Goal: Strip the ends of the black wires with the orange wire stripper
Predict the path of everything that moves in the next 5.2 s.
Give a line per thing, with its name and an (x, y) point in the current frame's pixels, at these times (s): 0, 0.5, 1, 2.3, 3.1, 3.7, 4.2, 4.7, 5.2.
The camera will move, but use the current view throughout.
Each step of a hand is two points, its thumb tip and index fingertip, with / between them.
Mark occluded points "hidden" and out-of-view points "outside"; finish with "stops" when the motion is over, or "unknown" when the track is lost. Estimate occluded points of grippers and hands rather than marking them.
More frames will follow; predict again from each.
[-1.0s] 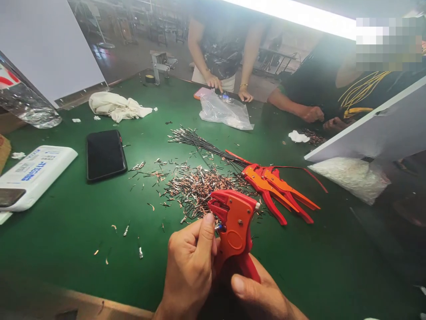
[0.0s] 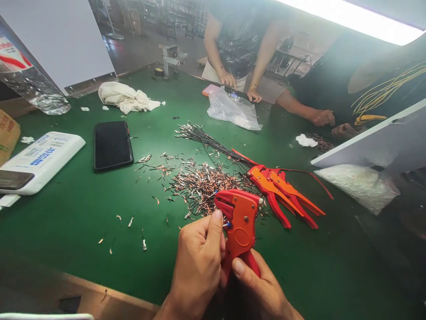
orange and red wire stripper: (240, 228) (242, 229) (238, 226) (267, 217) (222, 226) (278, 200) (283, 198) (279, 198) (288, 199)
left hand: (224, 211)/(219, 251) (225, 215)/(219, 254) (225, 215)/(215, 253) (253, 269)/(271, 263) (172, 197)/(170, 188) (199, 177)/(198, 184) (213, 147)/(204, 143) (212, 144)/(204, 141) (224, 132)/(216, 129)
right hand: (234, 262)/(221, 268) (234, 259)/(223, 276) (236, 250)/(228, 269) (268, 258)/(247, 238) (226, 261)/(207, 249) (268, 213)/(255, 205) (272, 212)/(259, 204) (269, 211)/(256, 204) (277, 211)/(263, 203)

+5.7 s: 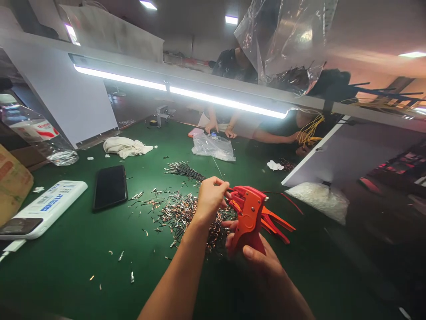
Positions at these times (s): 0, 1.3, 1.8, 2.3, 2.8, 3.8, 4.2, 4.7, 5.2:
orange and red wire stripper: (248, 220) (256, 219) (264, 223) (244, 232) (245, 228) (265, 255) (259, 251) (271, 252) (266, 258)
single black wire: (222, 176) hidden hidden (214, 186) (212, 208) (209, 206) (209, 210) (200, 212) (187, 226)
left hand: (231, 183)/(227, 183) (236, 206)/(238, 212) (238, 209)/(237, 227) (228, 210)/(223, 219) (223, 208)/(217, 219) (217, 203)/(218, 206) (223, 211)/(220, 214) (220, 213)/(220, 211) (223, 219)/(222, 212)
right hand: (247, 247)/(232, 227) (260, 249)/(243, 238) (278, 257)/(250, 247) (259, 266)/(230, 254) (258, 259)/(231, 249) (260, 293)/(240, 259) (259, 292)/(238, 255) (269, 281)/(248, 249) (261, 297)/(242, 267)

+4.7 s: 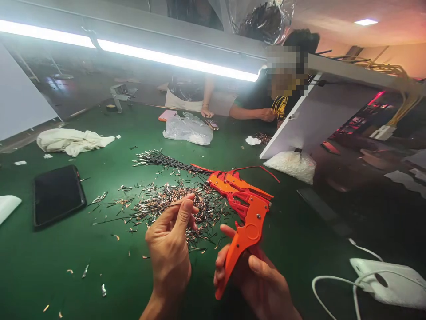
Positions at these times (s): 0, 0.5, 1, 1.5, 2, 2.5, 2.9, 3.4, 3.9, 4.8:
orange and red wire stripper: (251, 229) (246, 236) (259, 228) (260, 234) (259, 233) (264, 232) (257, 229) (249, 228) (248, 225) (259, 232)
single black wire: (168, 206) (150, 227) (168, 246) (195, 247) (207, 271) (211, 273) (211, 263) (204, 228) (204, 219) (195, 227)
left hand: (192, 202)/(192, 200) (195, 209)/(195, 201) (208, 221)/(213, 218) (221, 227)/(227, 222) (237, 242)/(244, 233) (242, 244)/(246, 234) (242, 242)/(242, 234) (235, 229)/(238, 231) (234, 221)/(229, 229) (228, 223)/(225, 243)
right hand: (250, 258)/(228, 231) (242, 279)/(223, 251) (250, 261)/(235, 239) (246, 265)/(234, 244) (242, 262)/(232, 251) (249, 252)/(240, 268) (253, 247)/(239, 258) (246, 246)/(235, 255) (246, 242)/(235, 253) (255, 261)/(237, 235)

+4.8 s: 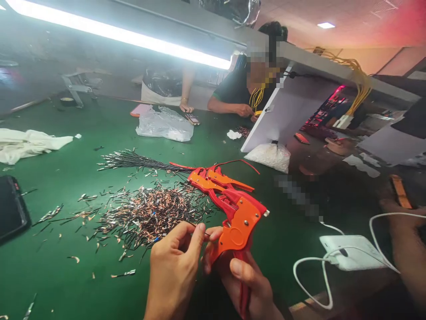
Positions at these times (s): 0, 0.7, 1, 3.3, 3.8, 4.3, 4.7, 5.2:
orange and red wire stripper: (239, 231) (231, 233) (227, 238) (232, 233) (232, 232) (237, 234) (241, 235) (234, 241)
single black wire: (170, 236) (176, 221) (157, 232) hidden hidden (214, 235) (206, 237) (202, 238)
left hand: (206, 225)/(205, 248) (201, 222)/(200, 235) (198, 221)/(194, 245) unknown
right hand: (235, 264)/(217, 238) (231, 265)/(208, 242) (229, 276)/(204, 253) (233, 270)/(210, 247) (236, 267)/(212, 247) unknown

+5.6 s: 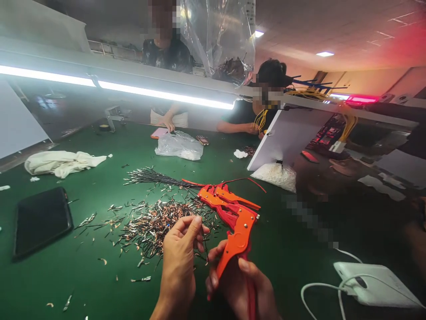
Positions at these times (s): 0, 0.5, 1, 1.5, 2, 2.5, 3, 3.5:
orange and red wire stripper: (239, 240) (237, 237) (226, 238) (227, 240) (224, 238) (237, 233) stops
single black wire: (204, 238) (201, 237) (197, 231) (185, 223) (177, 213) (225, 214) (214, 249) (215, 248)
left hand: (206, 216)/(201, 223) (203, 217)/(196, 229) (202, 218)/(193, 230) (196, 224)/(195, 232) (202, 241)/(204, 254) (200, 243)/(201, 255) (205, 258)/(204, 269) (219, 249)/(225, 262)
right hand: (243, 261)/(221, 253) (248, 242)/(221, 236) (236, 281)/(217, 253) (242, 271)/(211, 249) (237, 276)/(212, 295) (238, 276)/(218, 235) (249, 271)/(220, 237) (248, 273)/(214, 243)

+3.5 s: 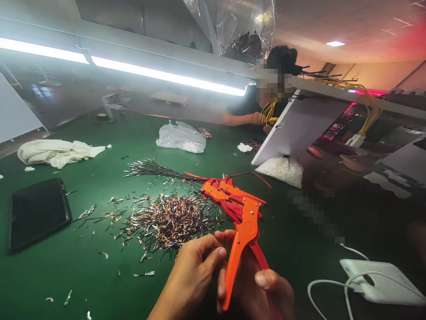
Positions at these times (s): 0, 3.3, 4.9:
single black wire: (223, 244) (196, 230) (231, 250)
left hand: (228, 246)/(233, 259) (204, 219)/(196, 225) (226, 249)/(236, 251)

